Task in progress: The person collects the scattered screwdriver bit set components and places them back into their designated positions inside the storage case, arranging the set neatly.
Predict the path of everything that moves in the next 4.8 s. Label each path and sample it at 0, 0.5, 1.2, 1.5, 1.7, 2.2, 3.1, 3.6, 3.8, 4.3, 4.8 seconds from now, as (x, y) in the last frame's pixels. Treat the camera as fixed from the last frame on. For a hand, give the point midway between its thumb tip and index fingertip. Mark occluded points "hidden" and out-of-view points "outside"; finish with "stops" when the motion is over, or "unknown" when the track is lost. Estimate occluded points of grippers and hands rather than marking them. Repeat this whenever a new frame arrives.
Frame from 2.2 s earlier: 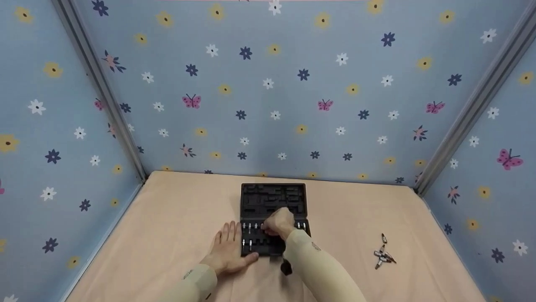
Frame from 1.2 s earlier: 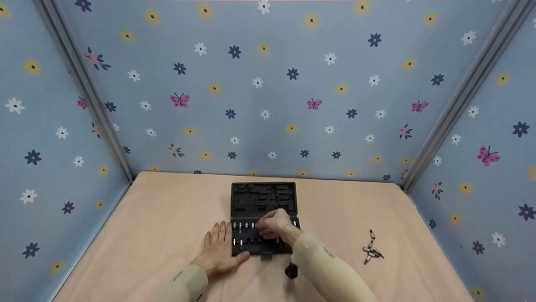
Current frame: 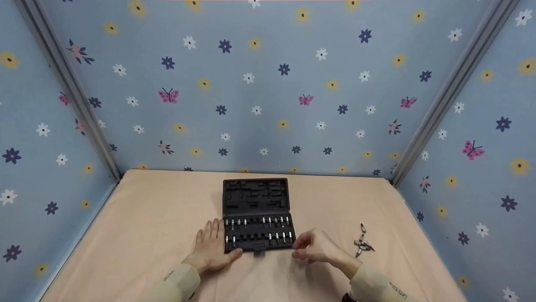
silver screwdriver bit socket: (367, 244) (367, 244) (367, 244) (367, 244) (367, 244) (367, 244) (368, 243) (370, 242) (369, 235) (362, 229) (350, 224)
right hand: (288, 249) (313, 255) (355, 251) (364, 248) (366, 242) (363, 235) (363, 240) (363, 236) (362, 232) (354, 226) (341, 221)

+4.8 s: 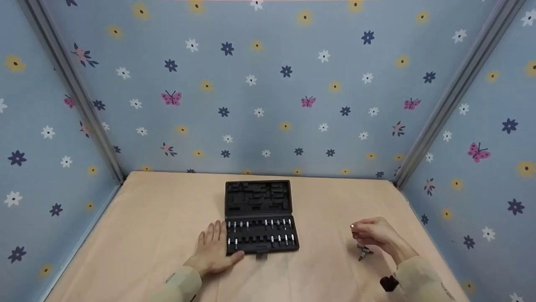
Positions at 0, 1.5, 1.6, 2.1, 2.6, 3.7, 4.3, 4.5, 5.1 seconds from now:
silver screwdriver bit socket: (353, 227) (305, 216) (301, 216) (285, 215) (273, 217) (257, 220) (254, 222) stops
right hand: (344, 223) (298, 213) (295, 212) (279, 211) (266, 212) (250, 216) stops

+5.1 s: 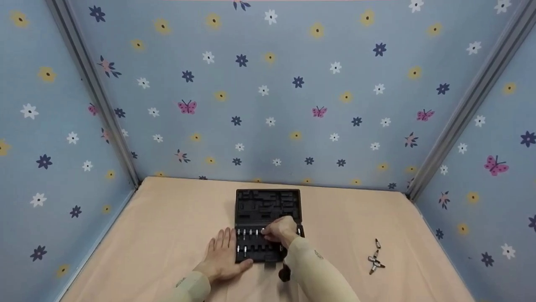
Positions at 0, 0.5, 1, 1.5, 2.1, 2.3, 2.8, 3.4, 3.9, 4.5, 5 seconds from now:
right hand: (259, 226) (258, 226) (262, 224) (270, 222) (285, 222) (292, 218) (312, 202) (334, 202) (353, 210) (375, 223) (373, 236)

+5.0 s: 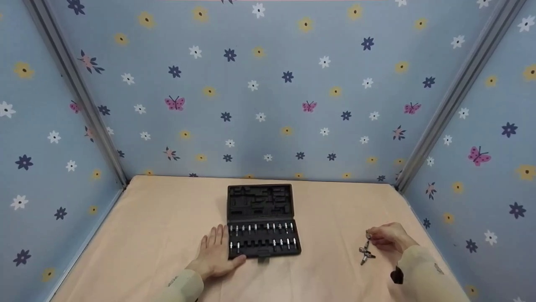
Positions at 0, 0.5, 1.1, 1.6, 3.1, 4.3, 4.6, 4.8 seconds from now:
silver screwdriver bit socket: (368, 236) (367, 234) (370, 228) (370, 220) (348, 213) (302, 213) (294, 214) (288, 215)
right hand: (364, 228) (360, 233) (366, 225) (364, 214) (340, 208) (294, 208) (286, 210) (281, 212)

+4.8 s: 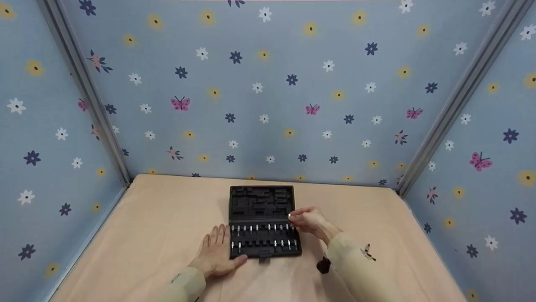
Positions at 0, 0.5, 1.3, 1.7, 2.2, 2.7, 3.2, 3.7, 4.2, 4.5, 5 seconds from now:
silver screwdriver bit socket: (290, 216) (276, 221) (266, 225) stops
right hand: (283, 213) (270, 217) (260, 221) (259, 220) (259, 222) (259, 222) (258, 224) (267, 219) (283, 213) (296, 220) (316, 220)

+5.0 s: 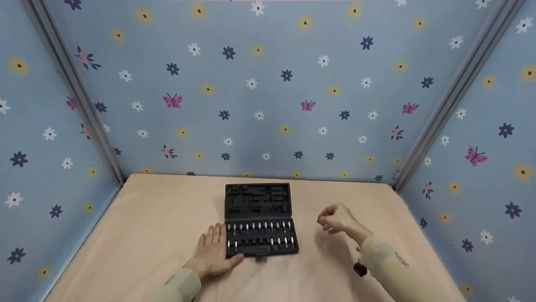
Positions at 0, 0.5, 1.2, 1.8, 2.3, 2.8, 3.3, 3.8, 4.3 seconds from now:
silver screwdriver bit socket: (368, 255) (368, 255) (368, 255) (368, 255) (368, 255) (369, 255) (369, 250) (358, 236) (334, 225)
right hand: (313, 217) (337, 221) (359, 241) (360, 250) (361, 249) (361, 250) (362, 246) (349, 230) (325, 220)

